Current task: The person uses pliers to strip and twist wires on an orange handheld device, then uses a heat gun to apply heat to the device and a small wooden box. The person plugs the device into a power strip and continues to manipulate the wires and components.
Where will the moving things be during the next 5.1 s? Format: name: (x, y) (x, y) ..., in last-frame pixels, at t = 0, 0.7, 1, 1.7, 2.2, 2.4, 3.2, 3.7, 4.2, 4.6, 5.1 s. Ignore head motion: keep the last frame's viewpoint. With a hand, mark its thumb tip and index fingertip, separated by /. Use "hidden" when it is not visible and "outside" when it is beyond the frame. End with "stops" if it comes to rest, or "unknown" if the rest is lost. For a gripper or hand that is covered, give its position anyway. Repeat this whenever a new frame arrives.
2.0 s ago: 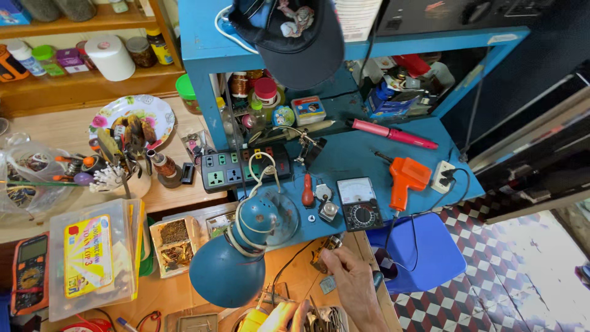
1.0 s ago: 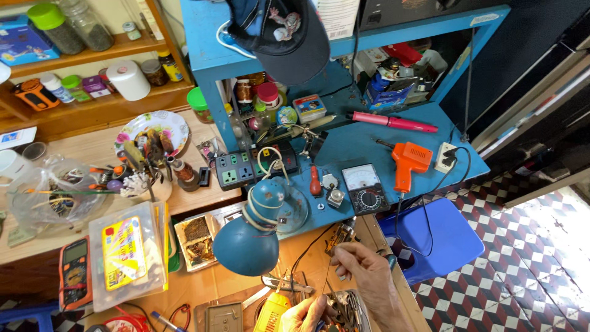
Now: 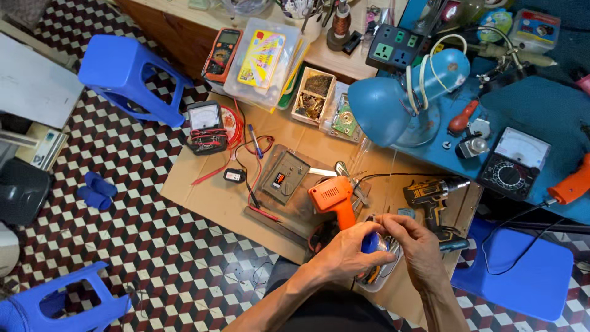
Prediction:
orange soldering gun with black cord: (335, 197) (335, 197) (335, 197) (335, 197) (335, 197) (335, 197) (335, 197) (333, 197) (435, 230) (433, 241) (464, 256)
blue spool of solder wire: (372, 243) (358, 257) (329, 252) (308, 203) (306, 209) stops
left hand: (391, 260)/(386, 232) (379, 271)/(372, 257) (347, 255)/(341, 240) (314, 207)/(305, 191) (278, 222)/(283, 213) (358, 253)/(367, 248) (349, 260)/(343, 253) (310, 222)/(304, 216) (337, 204)/(328, 191) (331, 198)/(325, 193) (334, 200)/(326, 188)
right hand: (392, 222)/(381, 219) (407, 227)/(405, 219) (394, 227)/(393, 217) (427, 304)/(428, 297) outside outside/(584, 310) (474, 277)/(459, 268) (339, 217)/(337, 220) (430, 259)/(429, 262) (428, 272)/(425, 277) (458, 287)/(458, 295)

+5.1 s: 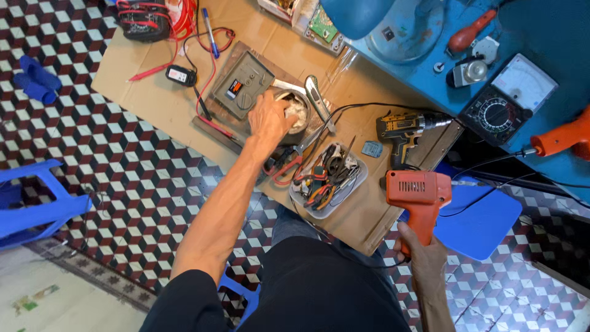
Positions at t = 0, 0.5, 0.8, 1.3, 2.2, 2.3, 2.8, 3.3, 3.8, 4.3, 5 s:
orange soldering gun with black cord: (418, 196) (338, 178) (351, 179) (347, 176) stops
left hand: (294, 119)/(288, 104) (326, 195)/(309, 176) (348, 194)/(330, 172) (525, 63)/(537, 22) outside outside (556, 18)/outside (564, 39)/outside outside outside (579, 133)/outside
right hand: (401, 224)/(400, 232) (349, 200)/(352, 198) (416, 190)/(421, 168) outside outside outside outside outside outside outside outside

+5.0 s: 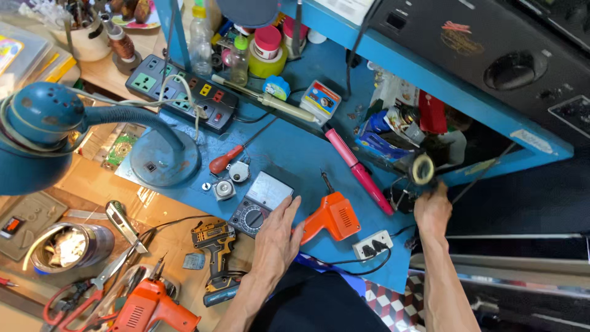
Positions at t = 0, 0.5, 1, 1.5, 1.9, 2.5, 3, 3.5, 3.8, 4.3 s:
left hand: (301, 227)/(296, 198) (298, 226)/(292, 203) (290, 219)/(283, 198) (295, 216)/(288, 194) (300, 212)/(294, 193) (297, 215)/(292, 195) (293, 228)/(288, 209) (292, 218)/(287, 200) (301, 218)/(295, 199) (245, 226)/(263, 218)
right hand: (431, 189)/(439, 181) (368, 161)/(371, 151) (399, 122)/(402, 104) (417, 117)/(417, 108) (423, 102)/(428, 99) (425, 147)/(417, 140) (410, 151)/(407, 145) (402, 152)/(405, 146) (407, 147)/(408, 140) (305, 216)/(303, 185)

